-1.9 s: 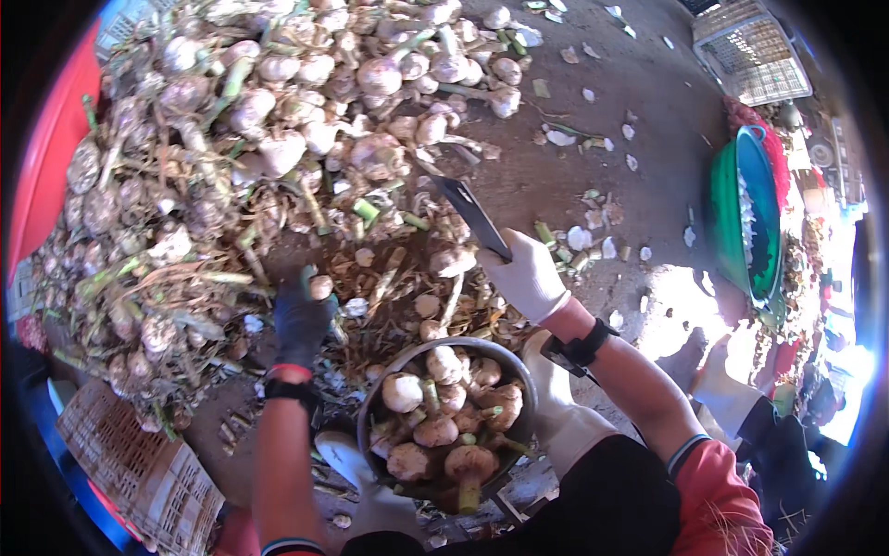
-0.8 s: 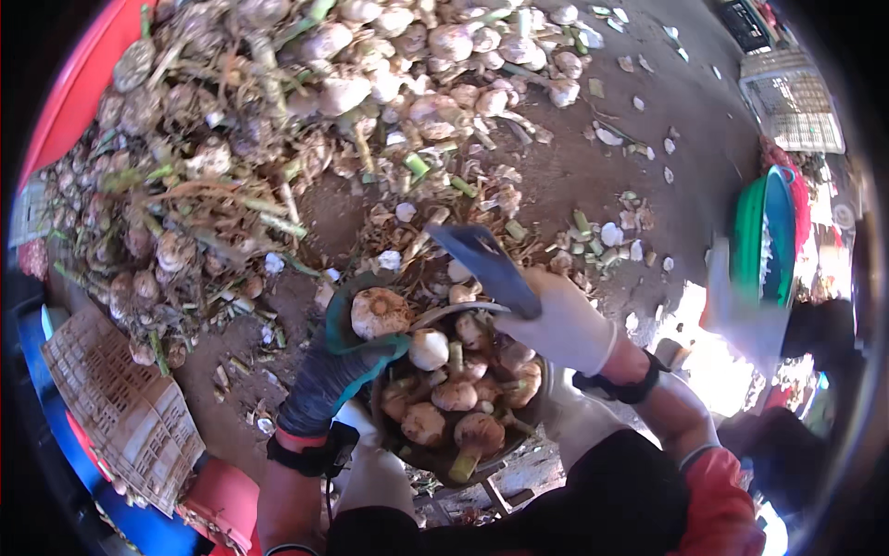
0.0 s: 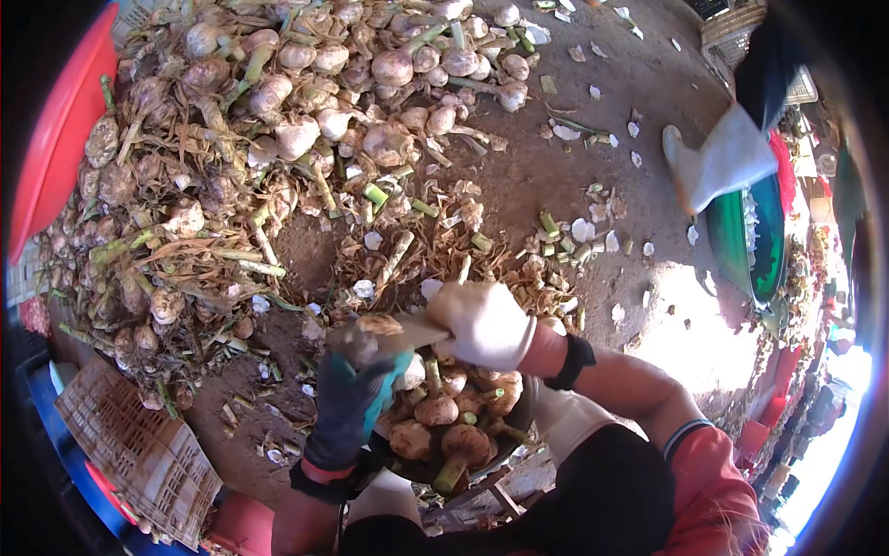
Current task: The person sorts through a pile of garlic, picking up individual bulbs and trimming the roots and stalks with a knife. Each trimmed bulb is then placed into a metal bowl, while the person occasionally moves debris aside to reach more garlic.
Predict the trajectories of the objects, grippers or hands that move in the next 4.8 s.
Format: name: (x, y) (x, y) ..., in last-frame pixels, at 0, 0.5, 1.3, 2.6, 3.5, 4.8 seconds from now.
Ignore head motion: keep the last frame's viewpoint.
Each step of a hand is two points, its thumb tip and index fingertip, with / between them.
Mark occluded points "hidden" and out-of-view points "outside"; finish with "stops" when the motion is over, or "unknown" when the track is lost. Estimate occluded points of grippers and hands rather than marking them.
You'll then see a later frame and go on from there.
broad-bladed knife: (396, 338) (377, 379) (481, 227) (477, 249) (398, 311) (448, 217)
garlic bulb with thin stalk: (375, 329) (332, 280) hidden hidden hidden hidden
whitish garlic bulb: hidden hidden hidden (315, 182) (393, 283) (421, 309)
left hand: (406, 368)/(393, 347) (319, 278)/(317, 259) (365, 226)/(339, 185) (331, 207)/(333, 193) (388, 332)/(396, 302) (443, 344)/(405, 266)
right hand: (435, 332)/(437, 318) (427, 378)/(424, 366) (487, 271)/(492, 265) (492, 284)/(498, 282) (452, 316)/(452, 296) (437, 306)/(428, 274)

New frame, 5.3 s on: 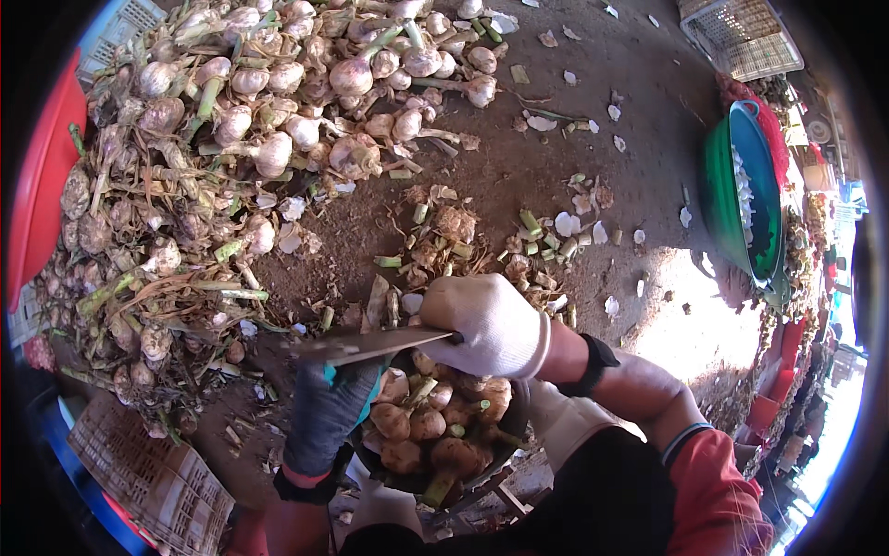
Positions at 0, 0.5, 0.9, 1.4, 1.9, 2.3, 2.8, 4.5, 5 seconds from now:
broad-bladed knife: (378, 343) (425, 278) (426, 265) (359, 364) (378, 365) (414, 282) (370, 315) (380, 361) (377, 360)
garlic bulb with green stalk: (258, 234) (258, 234) (308, 245) (351, 328) (355, 344) (326, 353) (341, 358) (444, 452) (444, 452)
whitish garlic bulb: hidden hidden hidden hidden hidden hidden hidden (360, 294) (356, 332)
left hand: (378, 362)/(376, 352) (297, 272)/(286, 239) (286, 274)/(278, 244) (359, 382)/(357, 360) (373, 383)/(371, 374) (351, 382)/(322, 319) (357, 364)/(341, 326) (374, 358)/(359, 318) (372, 359)/(352, 324)
right hand: (423, 334)/(431, 319) (439, 305)/(466, 292) (440, 296)/(457, 291) (416, 356)/(421, 336) (410, 351)/(423, 334) (427, 305)/(446, 299) (415, 330)/(431, 319) (434, 351)/(445, 337) (437, 353)/(441, 340)

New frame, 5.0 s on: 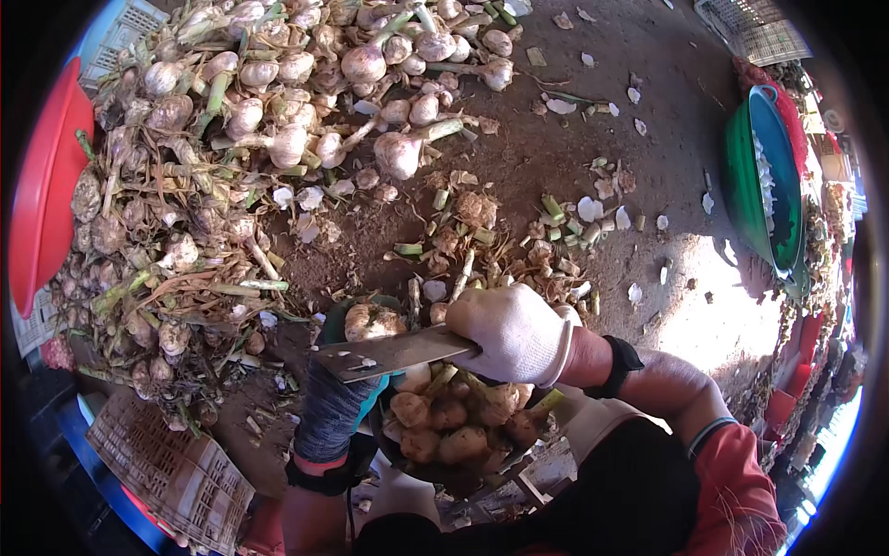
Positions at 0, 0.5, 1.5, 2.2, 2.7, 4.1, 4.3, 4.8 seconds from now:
broad-bladed knife: (396, 353) (415, 277) (448, 290) (528, 205) (463, 233) (410, 352) (414, 310) (421, 238)
whitish garlic bulb: (374, 324) (379, 384) (380, 351) hidden hidden hidden hidden hidden
large pinkish garlic bulb: (397, 154) (397, 154) (397, 154) (404, 168) (403, 333) (387, 336) (387, 407) (335, 411)
left hand: (391, 351)/(370, 316) (419, 420)/(410, 370) (404, 380)/(397, 372) (421, 187)/(399, 153) (399, 304)/(381, 268) (399, 372)/(383, 355) (404, 396)/(389, 360) (367, 441)/(347, 394)
right hand: (457, 345)/(461, 331) (470, 289)/(481, 283) (474, 311)/(484, 307) (528, 234)/(542, 237) (477, 268)/(487, 267) (456, 344)/(458, 326) (440, 311)/(450, 300) (482, 265)/(496, 248)

